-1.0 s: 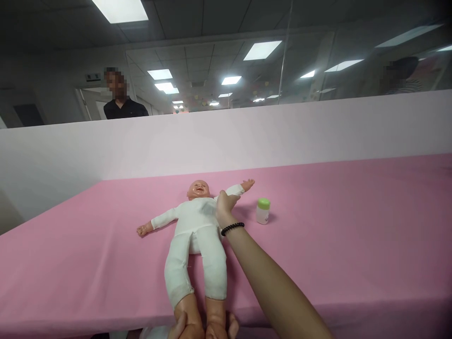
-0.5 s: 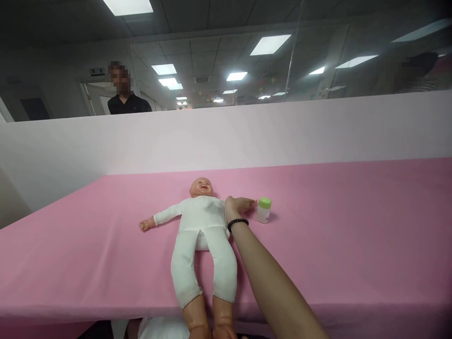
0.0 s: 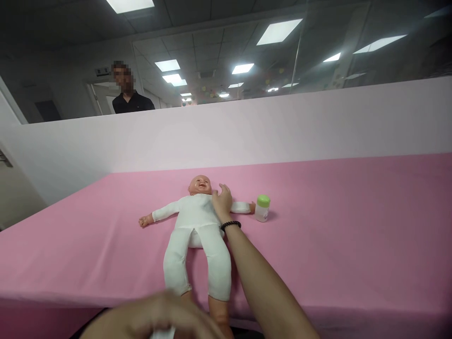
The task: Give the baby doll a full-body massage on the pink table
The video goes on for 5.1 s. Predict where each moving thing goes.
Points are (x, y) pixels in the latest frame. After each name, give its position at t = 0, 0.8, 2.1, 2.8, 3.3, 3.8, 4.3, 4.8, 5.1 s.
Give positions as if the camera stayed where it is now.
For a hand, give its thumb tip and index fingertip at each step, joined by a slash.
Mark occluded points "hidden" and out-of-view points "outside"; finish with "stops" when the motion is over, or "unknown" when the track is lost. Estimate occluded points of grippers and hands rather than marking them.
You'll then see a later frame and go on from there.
baby doll in white bodysuit: (198, 222) (194, 220) (194, 223) (194, 223) (194, 223) (193, 223) (194, 223) (193, 219) (190, 212)
left hand: outside (195, 177)/(198, 175) (194, 181)/(195, 177) stops
right hand: (217, 191)/(218, 184) (207, 196)/(205, 192) unknown

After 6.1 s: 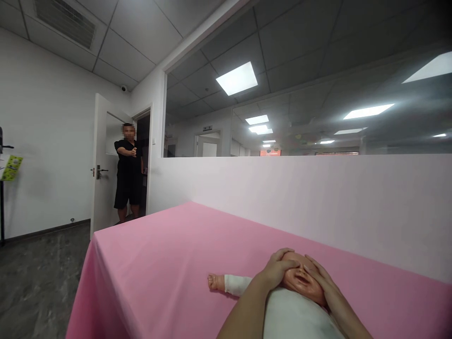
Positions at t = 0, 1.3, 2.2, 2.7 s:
baby doll in white bodysuit: (297, 325) outside (301, 321) (300, 320)
left hand: (299, 264)/(295, 253) (305, 274)/(294, 249) (297, 272)/(280, 246) (293, 268)/(279, 247)
right hand: (305, 262)/(304, 254) (307, 264)/(306, 253) (300, 279)/(303, 263) unknown

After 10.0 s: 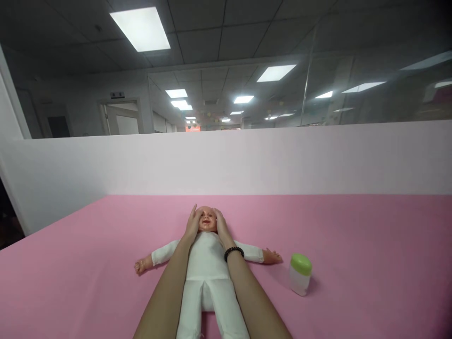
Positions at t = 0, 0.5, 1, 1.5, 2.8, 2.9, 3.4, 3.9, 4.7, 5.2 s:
left hand: (200, 209)/(196, 204) (204, 213)/(201, 206) (202, 210)/(201, 206) (203, 211)/(201, 206) (202, 211)/(201, 206) (202, 211)/(201, 206) (202, 210)/(201, 206) (203, 212)/(201, 206) (203, 211)/(201, 206) (205, 222)/(198, 206)
right hand: (213, 209)/(210, 209) (209, 213)/(212, 208) (211, 211)/(212, 209) (210, 212)/(212, 209) (210, 211)/(212, 209) (210, 212)/(212, 209) (211, 211)/(212, 208) (209, 213)/(212, 209) (210, 212)/(213, 208) (206, 226)/(212, 206)

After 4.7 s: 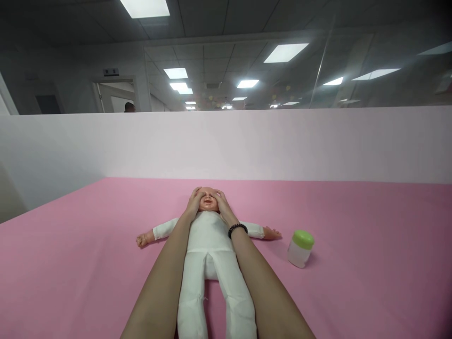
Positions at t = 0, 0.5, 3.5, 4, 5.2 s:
left hand: (204, 192)/(202, 188) (207, 202)/(200, 187) (206, 204)/(198, 187) (206, 206)/(198, 187) (203, 194)/(196, 186)
right hand: (211, 193)/(214, 190) (208, 205)/(213, 187) (210, 206)/(213, 188) (210, 206)/(213, 187) (211, 192)/(213, 185)

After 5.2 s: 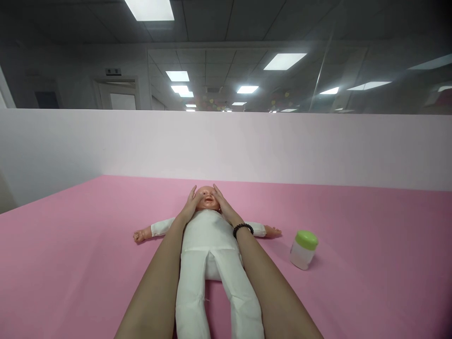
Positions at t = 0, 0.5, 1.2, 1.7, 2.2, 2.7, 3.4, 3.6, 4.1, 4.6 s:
small clear bottle with green cap: (304, 250) (304, 250) (304, 250) (304, 250) (304, 250) (304, 250) (257, 258) (250, 259) (245, 252) (291, 252)
left hand: (203, 193)/(195, 185) (208, 200)/(207, 188) (191, 218)/(190, 207) (174, 227)/(169, 217) (183, 241)/(171, 231) (171, 240)/(166, 226) (221, 204)/(242, 219) (220, 209)/(247, 223) (217, 211)/(240, 222) (217, 210)/(239, 212)
right hand: (212, 191)/(213, 184) (210, 196)/(212, 186) (231, 222)/(233, 226) (254, 238)/(260, 224) (262, 236)/(266, 232) (285, 223)/(285, 206) (247, 216)/(246, 204) (238, 218)/(233, 210) (242, 229)/(236, 226) (231, 223)/(228, 201)

